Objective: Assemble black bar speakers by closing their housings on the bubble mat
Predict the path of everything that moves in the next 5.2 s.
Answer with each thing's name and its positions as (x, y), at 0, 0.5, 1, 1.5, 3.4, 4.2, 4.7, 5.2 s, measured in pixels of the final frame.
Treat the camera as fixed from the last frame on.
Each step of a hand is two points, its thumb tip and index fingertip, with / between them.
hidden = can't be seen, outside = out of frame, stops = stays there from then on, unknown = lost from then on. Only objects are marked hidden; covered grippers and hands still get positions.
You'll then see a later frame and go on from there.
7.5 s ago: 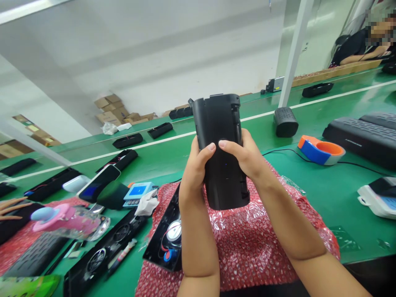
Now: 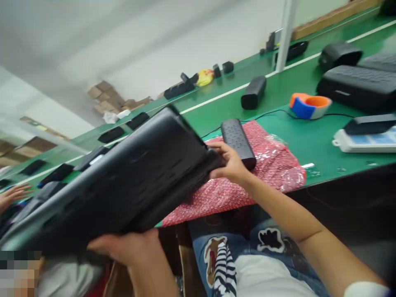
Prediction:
black speaker base with drivers: hidden (181, 170) (181, 170) (181, 170) (184, 177) (191, 184) (192, 185) (183, 182)
black patterned speaker cover: (111, 190) (200, 166) (217, 166) (215, 166) (150, 137) (180, 177) (179, 178) (160, 151)
black patterned speaker cover: (192, 181) (309, 133) (273, 140) (272, 138) (264, 158) stops
left hand: (88, 267)/(90, 232) (175, 140)/(185, 144) (214, 146)/(206, 143) (229, 176)/(216, 151) (189, 201)/(155, 200) (194, 200)/(165, 194) (193, 200)/(166, 194) (190, 174)/(195, 173)
right hand: (205, 182)/(202, 148) (300, 88)/(290, 102) (254, 122)/(255, 119) (258, 143)/(266, 124) (169, 186)/(133, 152) (197, 188)/(167, 189) (194, 190)/(165, 189) (174, 165)/(146, 141)

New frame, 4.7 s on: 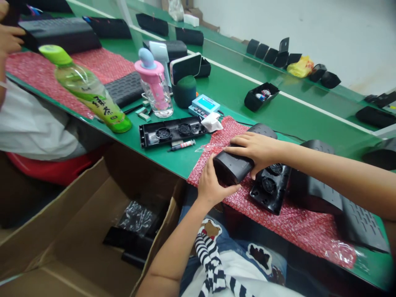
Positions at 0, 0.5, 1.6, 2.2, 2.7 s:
black speaker base with drivers: (240, 167) (233, 156) (227, 156) (238, 164) (241, 167)
black patterned speaker cover: (244, 153) (287, 115) (290, 129) (254, 152) (247, 153)
left hand: (240, 185)/(213, 153) (263, 162)/(259, 161) (259, 158)/(255, 155) (236, 185)/(208, 154) (237, 184)/(211, 155)
right hand: (246, 176)/(222, 150) (277, 143)/(289, 88) (271, 151)/(293, 105) (249, 174)/(231, 143) (246, 177)/(222, 151)

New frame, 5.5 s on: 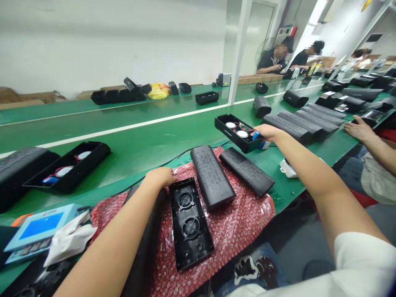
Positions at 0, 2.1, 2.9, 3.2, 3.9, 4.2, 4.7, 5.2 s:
black speaker base with drivers: hidden hidden hidden hidden hidden hidden (124, 232) (143, 211)
black patterned speaker cover: (144, 235) (156, 243) (150, 244) (147, 234) (130, 233) (134, 229) (122, 210) (111, 209)
black speaker base with drivers: (239, 133) (250, 149) stops
black speaker base with drivers: (69, 165) (124, 156) (140, 128) (218, 112) (247, 127) (261, 134) stops
left hand: (176, 178)/(171, 175) (178, 179)/(174, 175) (171, 176)/(169, 175) (169, 176)/(167, 175) (154, 194)/(139, 174) (145, 229)/(128, 206) (81, 245)/(110, 206) (120, 209)/(115, 185)
right hand: (248, 135)/(247, 134) (125, 150)/(131, 154) (147, 121)/(146, 129) (225, 107)/(221, 112) unknown

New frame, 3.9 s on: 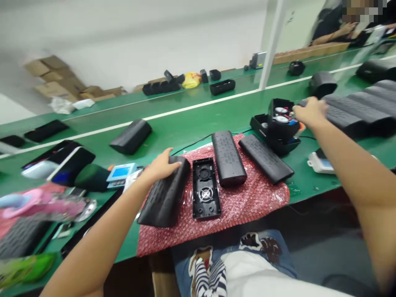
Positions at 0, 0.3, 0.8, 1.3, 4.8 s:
black speaker base with drivers: hidden hidden (160, 177) (172, 169) hidden
black patterned speaker cover: (165, 191) (166, 192) (151, 179) (164, 165) (157, 185)
black speaker base with drivers: (271, 112) (284, 120) stops
left hand: (181, 163)/(171, 148) (173, 184)/(164, 169) (140, 175)/(154, 163) (158, 161)/(156, 150) unknown

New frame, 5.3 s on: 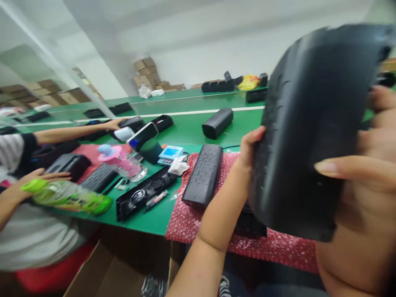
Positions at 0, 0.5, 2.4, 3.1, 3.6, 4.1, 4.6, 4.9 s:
closed black bar speaker: (312, 132) (291, 142) (296, 142) (294, 142) (293, 142) (313, 121) (313, 117) (316, 115)
right hand: (303, 152)/(340, 92) (310, 142)/(327, 86) (314, 146)/(338, 83) (314, 148)/(335, 85) (313, 147)/(339, 83) (345, 112)/(377, 65) (338, 113)/(370, 63) (339, 112)/(375, 61)

